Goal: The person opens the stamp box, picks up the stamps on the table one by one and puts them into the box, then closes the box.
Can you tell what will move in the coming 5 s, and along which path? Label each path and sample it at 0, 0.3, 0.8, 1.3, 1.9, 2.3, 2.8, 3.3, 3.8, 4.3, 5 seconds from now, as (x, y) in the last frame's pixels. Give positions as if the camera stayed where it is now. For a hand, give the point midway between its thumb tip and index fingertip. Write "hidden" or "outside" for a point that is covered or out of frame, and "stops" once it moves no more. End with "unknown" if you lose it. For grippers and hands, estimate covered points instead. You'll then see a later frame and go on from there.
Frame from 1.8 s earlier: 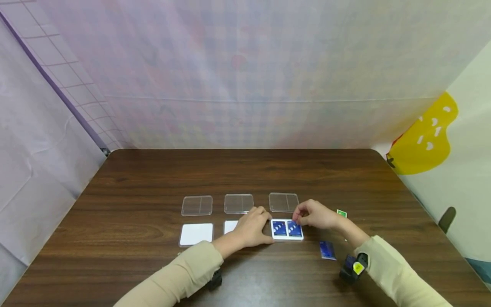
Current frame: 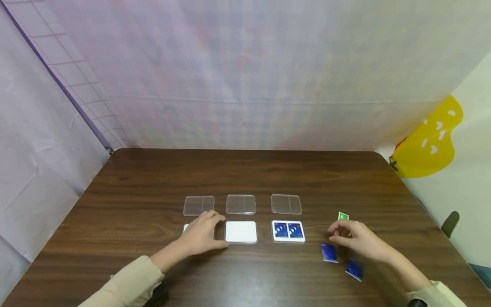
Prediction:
dark blue stamp: (329, 253) (329, 253) (329, 253) (329, 252) (328, 250) (311, 242) (272, 233) (244, 230) (234, 230) stops
right hand: (334, 233) (338, 237) (336, 242) (334, 246) (334, 239) (318, 232) (282, 223) (254, 221) (245, 221) stops

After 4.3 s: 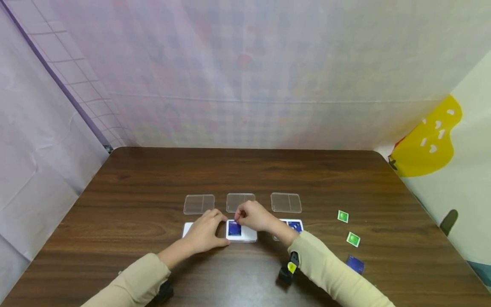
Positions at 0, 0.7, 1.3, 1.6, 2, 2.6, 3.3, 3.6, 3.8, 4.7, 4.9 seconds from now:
right hand: (245, 219) (244, 219) (245, 217) (269, 213) (313, 218) (348, 237) (363, 251) (362, 259) (360, 261) (363, 259) (360, 257)

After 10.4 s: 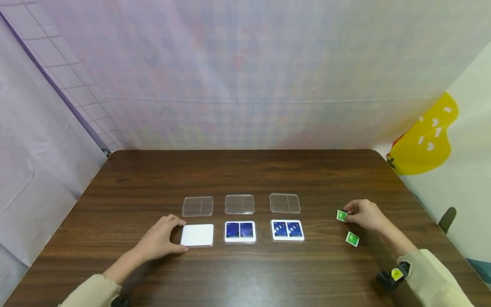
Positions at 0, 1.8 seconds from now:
green stamp with white border: (342, 216) (333, 211)
right hand: (349, 214) (342, 205)

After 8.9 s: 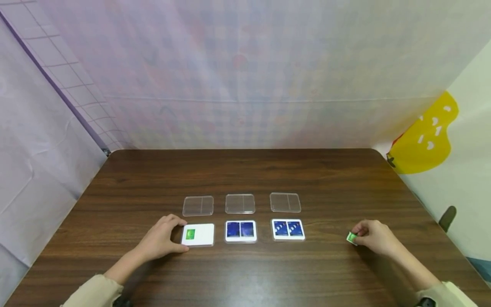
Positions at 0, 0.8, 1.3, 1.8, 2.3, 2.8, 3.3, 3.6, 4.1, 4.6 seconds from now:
green stamp with white border: (352, 238) (353, 237) (353, 238) (347, 235) (303, 223) (243, 215) (206, 225) (199, 231) (195, 232) (203, 230)
right hand: (357, 236) (358, 235) (359, 236) (354, 230) (311, 216) (253, 210) (218, 219) (210, 224) (207, 226) (213, 223)

